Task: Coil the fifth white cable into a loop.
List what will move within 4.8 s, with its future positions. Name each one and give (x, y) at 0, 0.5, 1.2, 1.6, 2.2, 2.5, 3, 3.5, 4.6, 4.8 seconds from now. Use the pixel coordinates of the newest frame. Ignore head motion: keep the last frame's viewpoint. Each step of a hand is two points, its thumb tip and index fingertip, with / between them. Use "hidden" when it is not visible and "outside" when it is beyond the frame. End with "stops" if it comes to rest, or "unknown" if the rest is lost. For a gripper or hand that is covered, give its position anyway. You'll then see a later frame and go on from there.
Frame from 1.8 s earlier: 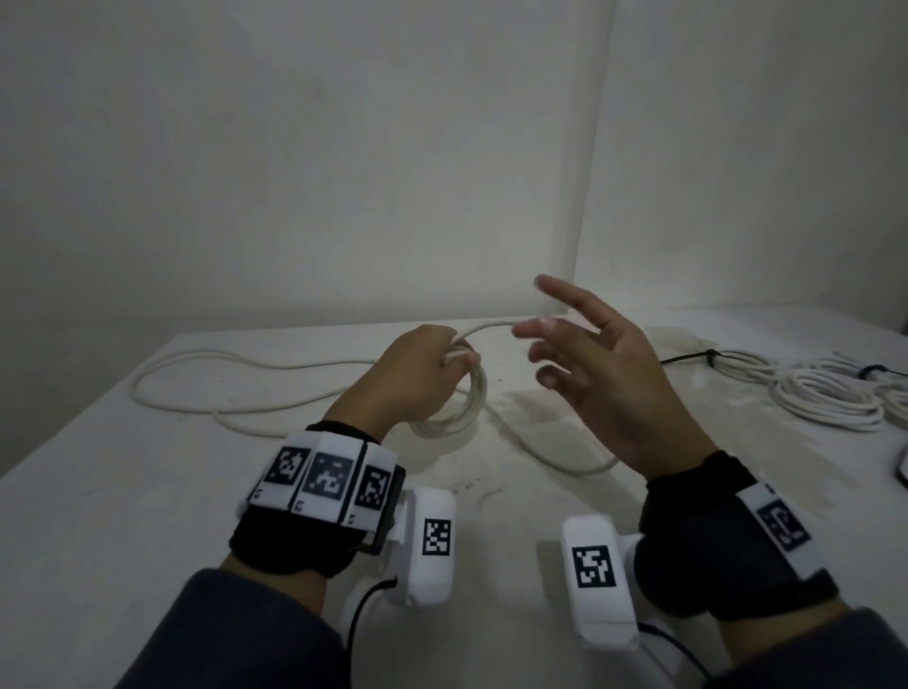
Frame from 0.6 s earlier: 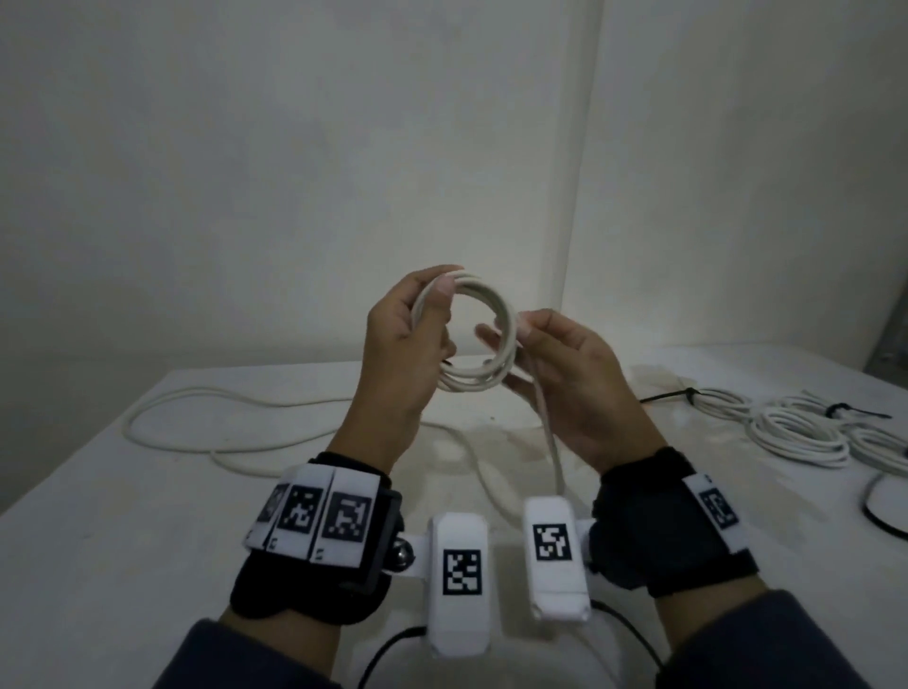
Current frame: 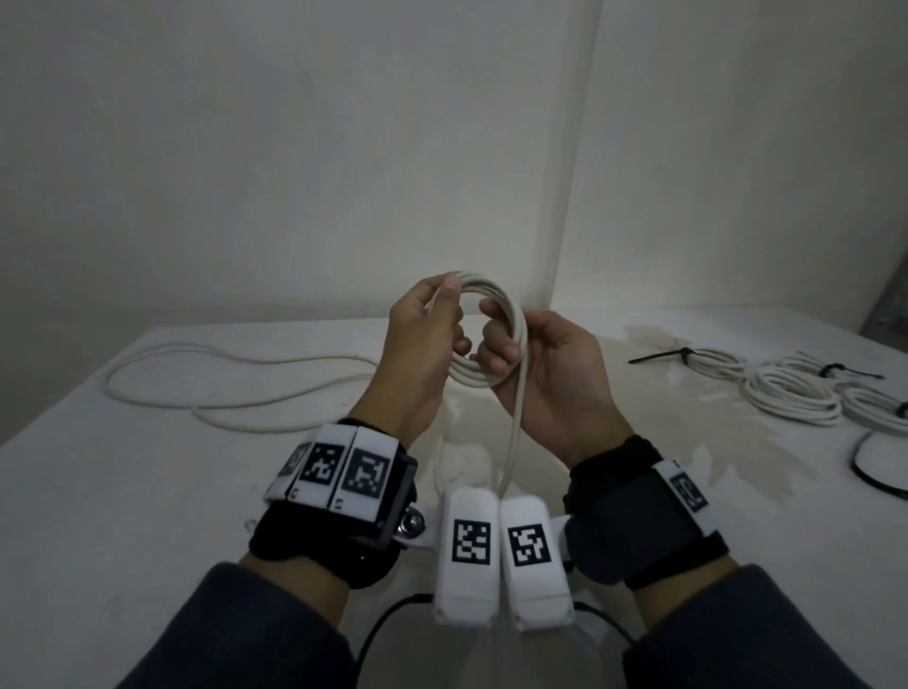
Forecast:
white cable: (482, 330) (503, 333) (546, 317) (584, 304) (493, 357) (485, 378) (494, 387) (469, 369) (479, 367) (482, 373)
left hand: (450, 277)/(470, 277) (474, 283)/(495, 282) (485, 332)/(483, 395) (511, 442)/(482, 452) (425, 281)/(413, 259) (480, 311)/(490, 290) (491, 320)/(516, 321) (482, 306)/(497, 314) (484, 289)/(486, 307) (483, 295)/(485, 317)
right hand: (515, 300)/(481, 309) (540, 282)/(529, 324) (596, 287)/(577, 318) (641, 287)/(617, 312) (530, 310)/(528, 345) (509, 320)/(513, 361) (513, 325)/(513, 362) (493, 315)/(478, 363) (506, 309)/(470, 324) (509, 310)/(487, 342)

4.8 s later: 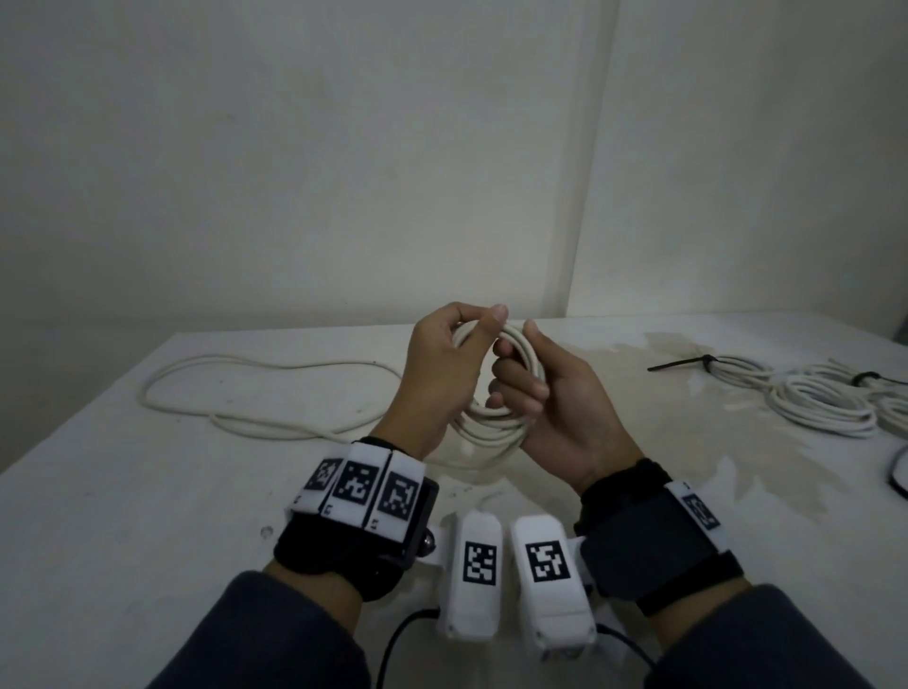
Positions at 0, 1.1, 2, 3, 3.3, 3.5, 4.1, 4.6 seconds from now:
white cable: (497, 384) (546, 353) (510, 386) (460, 397) (470, 394) (468, 395) (471, 363) (503, 370)
left hand: (498, 305)/(500, 327) (455, 321)/(472, 323) (483, 333)/(502, 327) (519, 366)/(467, 376) (529, 364)/(474, 375) (520, 361)/(466, 373) (493, 287)/(473, 334) (489, 295)/(495, 343)
right hand: (524, 320)/(502, 352) (599, 325)/(577, 343) (540, 328)/(518, 340) (480, 389)/(493, 362) (489, 393)/(525, 378) (481, 397)/(517, 378) (518, 354)/(500, 345) (530, 325)/(513, 344)

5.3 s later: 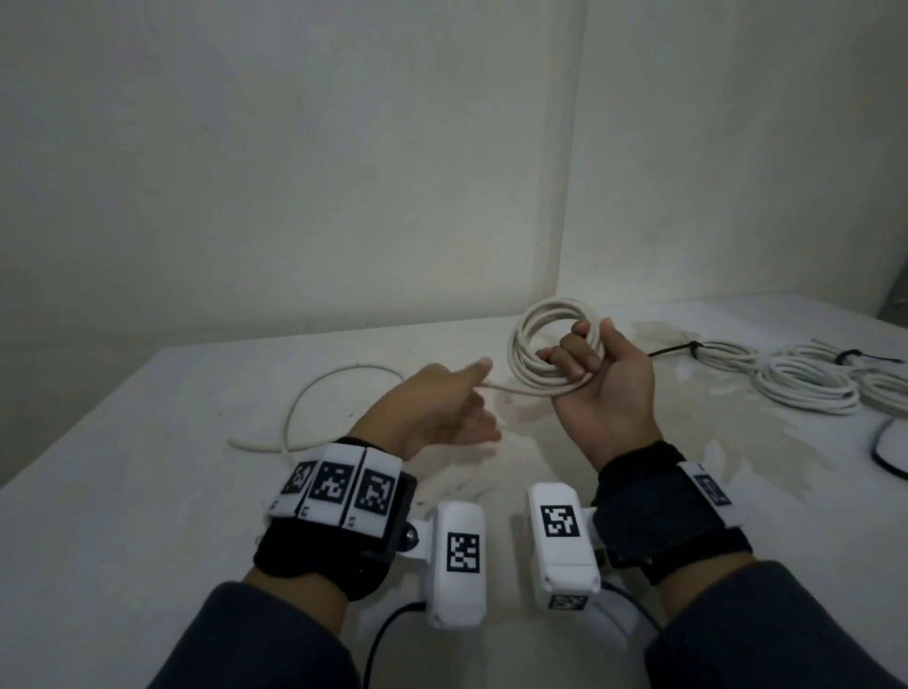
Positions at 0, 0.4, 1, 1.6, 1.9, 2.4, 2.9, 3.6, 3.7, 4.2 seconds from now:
white cable: (553, 348) (502, 368) (484, 420) (476, 414) (482, 411) (463, 411) (462, 403) (448, 369) (444, 367) (464, 363)
left hand: (495, 361)/(491, 413) (380, 312)/(389, 307) (478, 319)/(495, 313) (461, 324)/(460, 337) (479, 333)/(487, 351) (508, 377)/(494, 359) (505, 367)/(483, 366) (457, 305)/(446, 305) (456, 305)/(447, 305) (455, 293)/(452, 307)
right hand: (599, 322)/(585, 332) (541, 327)/(533, 346) (493, 358)/(499, 391) (493, 353)/(481, 335) (498, 350)/(483, 363) (493, 349)/(468, 373) (511, 326)/(503, 337) (499, 357)/(486, 343) (500, 359)/(489, 340) (500, 330)/(469, 345)

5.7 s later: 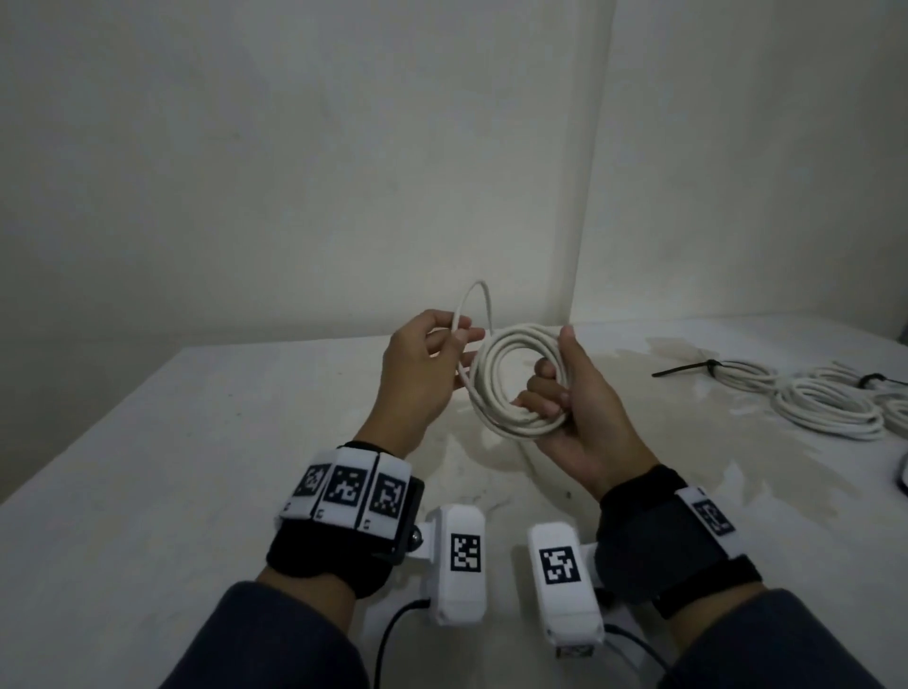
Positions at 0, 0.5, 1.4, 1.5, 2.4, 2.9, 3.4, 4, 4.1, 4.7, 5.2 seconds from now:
white cable: (518, 381) (507, 397) (503, 405) (504, 404) (475, 351) (496, 347) (502, 364) (567, 353) (556, 351) (528, 368) (508, 378)
left hand: (460, 329)/(473, 329) (493, 334)/(514, 329) (490, 331)/(517, 344) (499, 320)/(519, 356) (504, 287)/(510, 294) (493, 274)/(506, 280) (487, 282)/(506, 297) (528, 423)/(508, 517) (522, 427)/(511, 493) (488, 334)/(508, 327) (481, 328)/(498, 303)
right hand: (567, 325)/(550, 370) (535, 331)/(518, 348) (497, 363)/(493, 353) (499, 359)/(494, 350) (530, 330)/(529, 335) (544, 305)/(499, 305) (531, 314)/(504, 339) (621, 312)/(600, 338) (612, 310)/(589, 337) (579, 326)/(558, 353) (539, 327)/(531, 316)

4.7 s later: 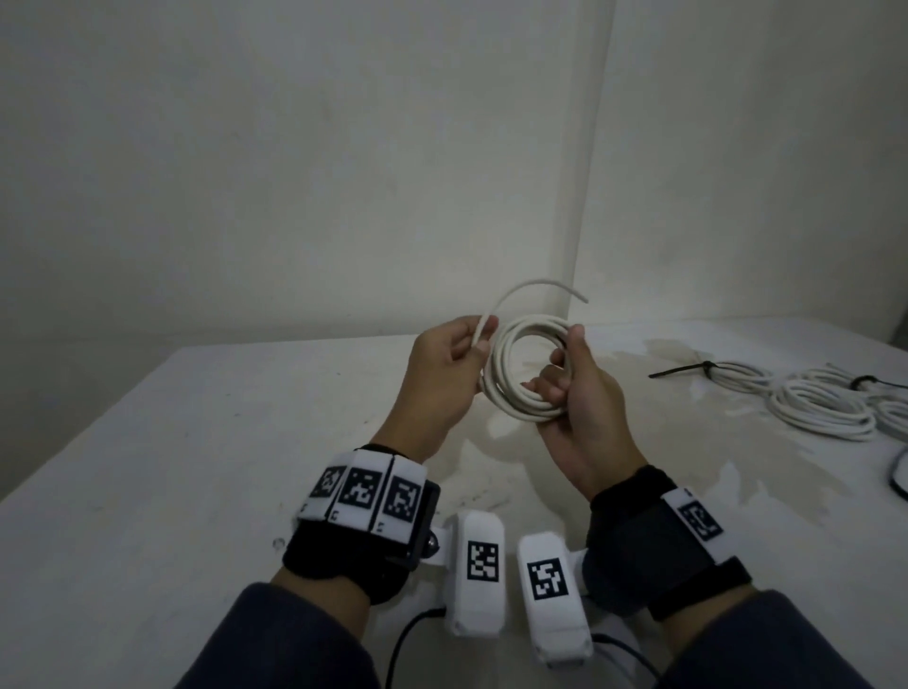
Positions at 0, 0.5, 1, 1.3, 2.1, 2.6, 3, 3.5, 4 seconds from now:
white cable: (528, 368) (507, 378) (511, 395) (498, 391) (473, 380) stops
left hand: (488, 334)/(508, 327) (481, 328)/(498, 303) (495, 332)/(519, 338) (514, 328)/(520, 328) (478, 315)/(474, 320) (451, 305)/(449, 320) (446, 299)/(447, 316) (450, 305)/(447, 318) (444, 314)/(446, 327)
right hand: (578, 326)/(557, 353) (538, 327)/(531, 316) (528, 339)/(524, 348) (516, 329)/(519, 320) (520, 361)/(508, 352) (539, 339)/(521, 357) (521, 355)/(521, 338) (519, 356)/(517, 344) (519, 352)/(542, 355)

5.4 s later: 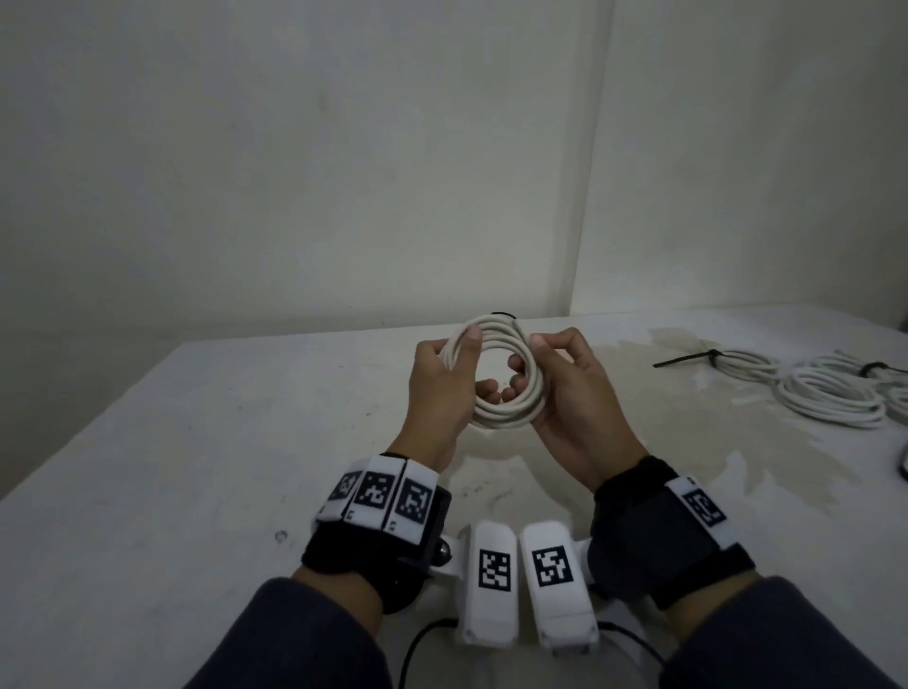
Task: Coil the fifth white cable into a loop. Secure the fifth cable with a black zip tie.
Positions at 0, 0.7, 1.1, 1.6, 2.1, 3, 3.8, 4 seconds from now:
white cable: (494, 372) (505, 391) (502, 445) (497, 443) (502, 461) (568, 466) (496, 459) (499, 460)
black zip tie: (902, 466) (902, 466) (902, 466) (902, 466) (902, 466) (809, 464) (518, 380) (515, 392)
left hand: (470, 321)/(464, 338) (495, 357)/(493, 368) (499, 371)/(496, 401) (475, 383)/(488, 397) (487, 396)/(468, 415) (551, 400)/(533, 423) (487, 393)/(471, 416) (494, 392)/(476, 416)
right hand: (530, 338)/(534, 347) (528, 352)/(549, 359) (504, 386)/(515, 388) (499, 393)/(499, 397) (502, 416)/(508, 416) (788, 432)/(806, 420) (503, 393)/(509, 393) (492, 426)/(500, 414)

